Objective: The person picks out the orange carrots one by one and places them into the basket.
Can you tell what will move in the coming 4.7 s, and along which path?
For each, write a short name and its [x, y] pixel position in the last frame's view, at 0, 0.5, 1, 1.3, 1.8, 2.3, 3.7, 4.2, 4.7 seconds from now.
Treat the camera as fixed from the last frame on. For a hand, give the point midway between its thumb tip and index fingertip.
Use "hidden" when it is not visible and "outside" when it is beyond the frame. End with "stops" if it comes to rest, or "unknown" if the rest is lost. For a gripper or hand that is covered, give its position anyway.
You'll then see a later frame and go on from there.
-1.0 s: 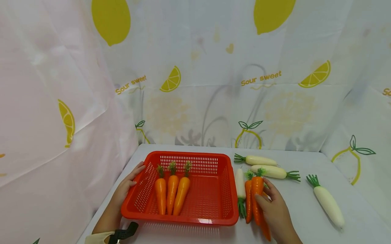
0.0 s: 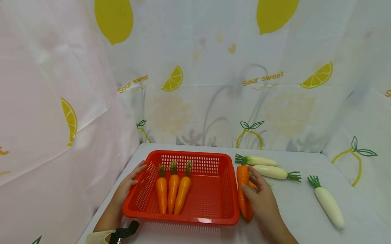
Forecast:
orange carrot: [243, 186] [236, 183] [230, 183] [228, 183] [224, 182] [219, 181] [209, 177] [203, 173] [199, 173]
right hand: [242, 174] [234, 172] [228, 173] [225, 173] [221, 172] [216, 171] [207, 165] [201, 162] [196, 162]

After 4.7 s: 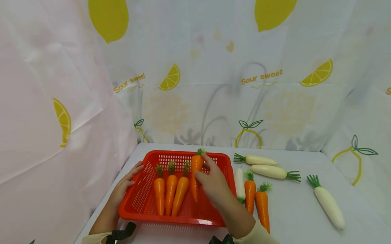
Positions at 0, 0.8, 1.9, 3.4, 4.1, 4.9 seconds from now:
orange carrot: [195, 174] [194, 180] [199, 200] stops
right hand: [194, 162] [193, 167] [190, 175] [204, 168] [213, 169] [229, 170]

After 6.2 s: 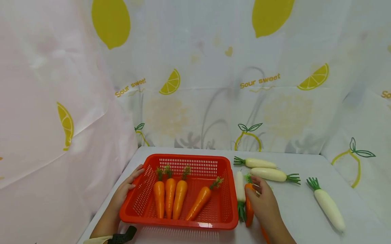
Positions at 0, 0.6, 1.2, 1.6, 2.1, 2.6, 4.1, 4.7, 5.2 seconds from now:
orange carrot: [265, 233] [265, 233] [265, 233] [265, 233] [262, 215] [263, 215] [261, 213] [258, 211] [254, 210]
right hand: [246, 182] [252, 187] [258, 190] [259, 195] [257, 199] [257, 200] [259, 199] [256, 195] [254, 195]

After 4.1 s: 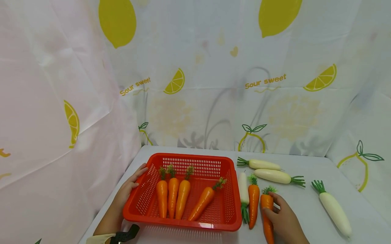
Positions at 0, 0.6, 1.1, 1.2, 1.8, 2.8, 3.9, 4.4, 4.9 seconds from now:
orange carrot: [268, 216] [265, 215] [261, 213] [261, 213] [258, 212] [254, 209] [244, 207] [240, 205] [234, 201]
right hand: [262, 200] [260, 197] [257, 196] [257, 196] [254, 195] [250, 191] [239, 190] [235, 188] [227, 184]

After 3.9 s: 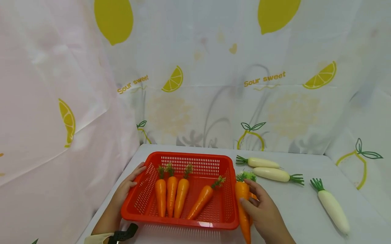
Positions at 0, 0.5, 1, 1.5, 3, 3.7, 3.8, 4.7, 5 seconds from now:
orange carrot: [243, 207] [239, 205] [232, 201] [228, 197] [216, 189] [209, 187] [208, 187] [204, 188] [203, 190]
right hand: [238, 189] [233, 187] [226, 183] [223, 180] [211, 171] [205, 171] [204, 171] [198, 173] [198, 175]

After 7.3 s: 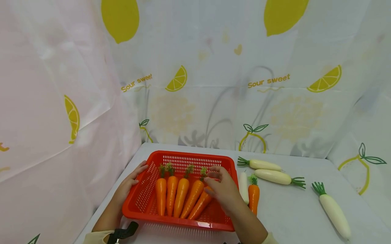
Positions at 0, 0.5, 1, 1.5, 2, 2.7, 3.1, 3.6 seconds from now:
right hand: [204, 173] [206, 170] [213, 172] [224, 173] [234, 173] [240, 176] [242, 179] [244, 182]

